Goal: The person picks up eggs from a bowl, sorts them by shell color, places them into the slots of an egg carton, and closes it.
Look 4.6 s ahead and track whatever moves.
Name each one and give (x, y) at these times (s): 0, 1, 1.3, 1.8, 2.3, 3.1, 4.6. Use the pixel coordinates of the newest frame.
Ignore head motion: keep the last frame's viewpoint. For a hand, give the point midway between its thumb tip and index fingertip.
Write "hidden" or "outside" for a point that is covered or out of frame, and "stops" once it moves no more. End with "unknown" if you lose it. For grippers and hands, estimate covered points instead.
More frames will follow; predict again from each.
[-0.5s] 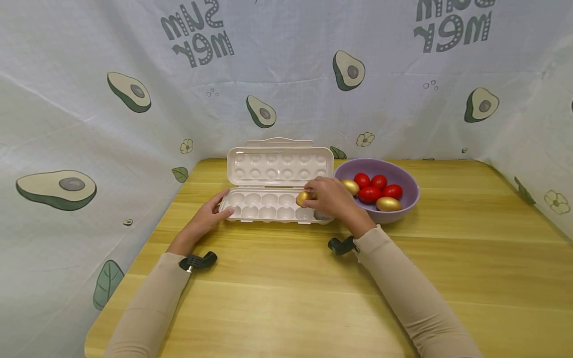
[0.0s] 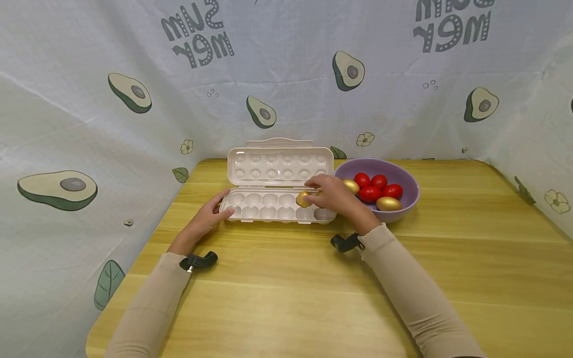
right hand: (315, 193) (332, 175) (338, 174) (347, 174) (352, 175) (357, 179) (355, 191)

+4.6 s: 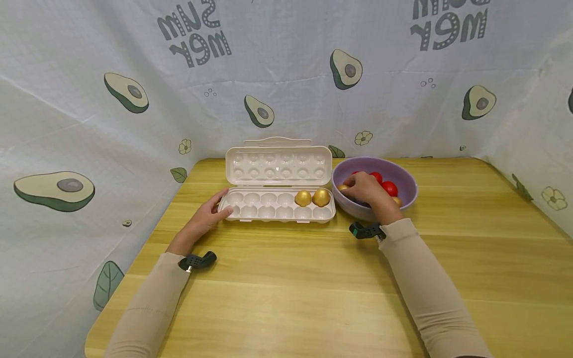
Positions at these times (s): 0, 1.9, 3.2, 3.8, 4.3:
gold egg: (346, 189) (343, 182) (339, 166) (322, 170) (314, 173)
right hand: (353, 189) (353, 181) (349, 164) (332, 168) (323, 170)

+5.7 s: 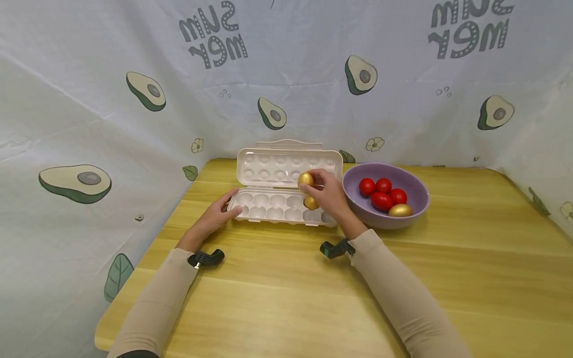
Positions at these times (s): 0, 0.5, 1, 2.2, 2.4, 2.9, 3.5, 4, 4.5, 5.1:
gold egg: (305, 182) (299, 186) (298, 190) (295, 200) stops
right hand: (314, 180) (308, 185) (306, 190) (304, 200) (304, 201) (302, 199) (304, 197) (308, 188) (324, 175) (351, 170)

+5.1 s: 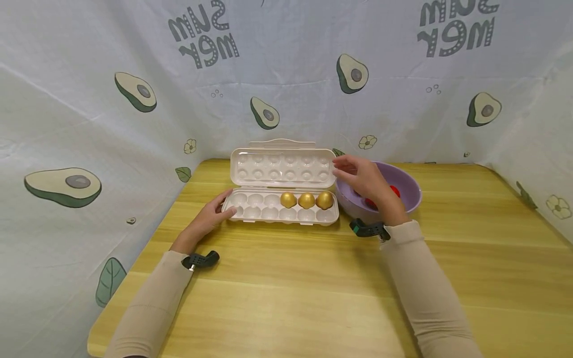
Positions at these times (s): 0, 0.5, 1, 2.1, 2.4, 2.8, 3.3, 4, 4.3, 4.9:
gold egg: (393, 207) (393, 207) (393, 207) (389, 207) (387, 208) (381, 208) (382, 207) (382, 204) (382, 199) (378, 194)
right hand: (344, 168) (360, 173) (381, 178) (393, 203) (390, 207) (389, 210) (391, 213) (391, 207) (391, 203) (387, 197)

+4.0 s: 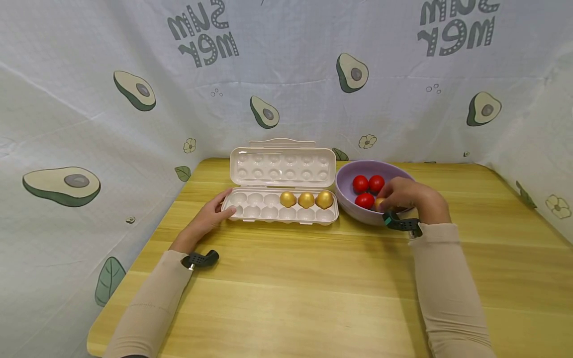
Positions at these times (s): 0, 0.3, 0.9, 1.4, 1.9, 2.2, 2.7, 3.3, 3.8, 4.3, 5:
gold egg: (381, 204) (382, 199) (378, 193) (370, 191) (361, 184) (353, 180) (341, 174) (327, 172) (303, 173) (288, 175) (278, 175)
right hand: (391, 207) (391, 203) (387, 197) (378, 194) (369, 186) (361, 179) (349, 171) (336, 169) (312, 170) (296, 171) (286, 171)

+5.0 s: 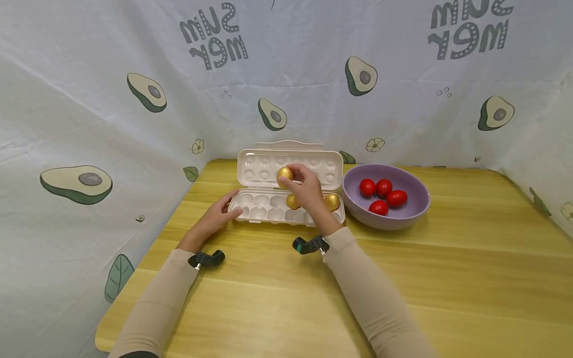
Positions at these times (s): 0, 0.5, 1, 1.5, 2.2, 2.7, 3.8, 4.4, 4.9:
gold egg: (285, 177) (279, 180) (275, 185) (275, 187) (275, 194) (277, 197) stops
right hand: (293, 174) (287, 176) (284, 182) (283, 186) (282, 193) (284, 196) (285, 194) (288, 188) (295, 175)

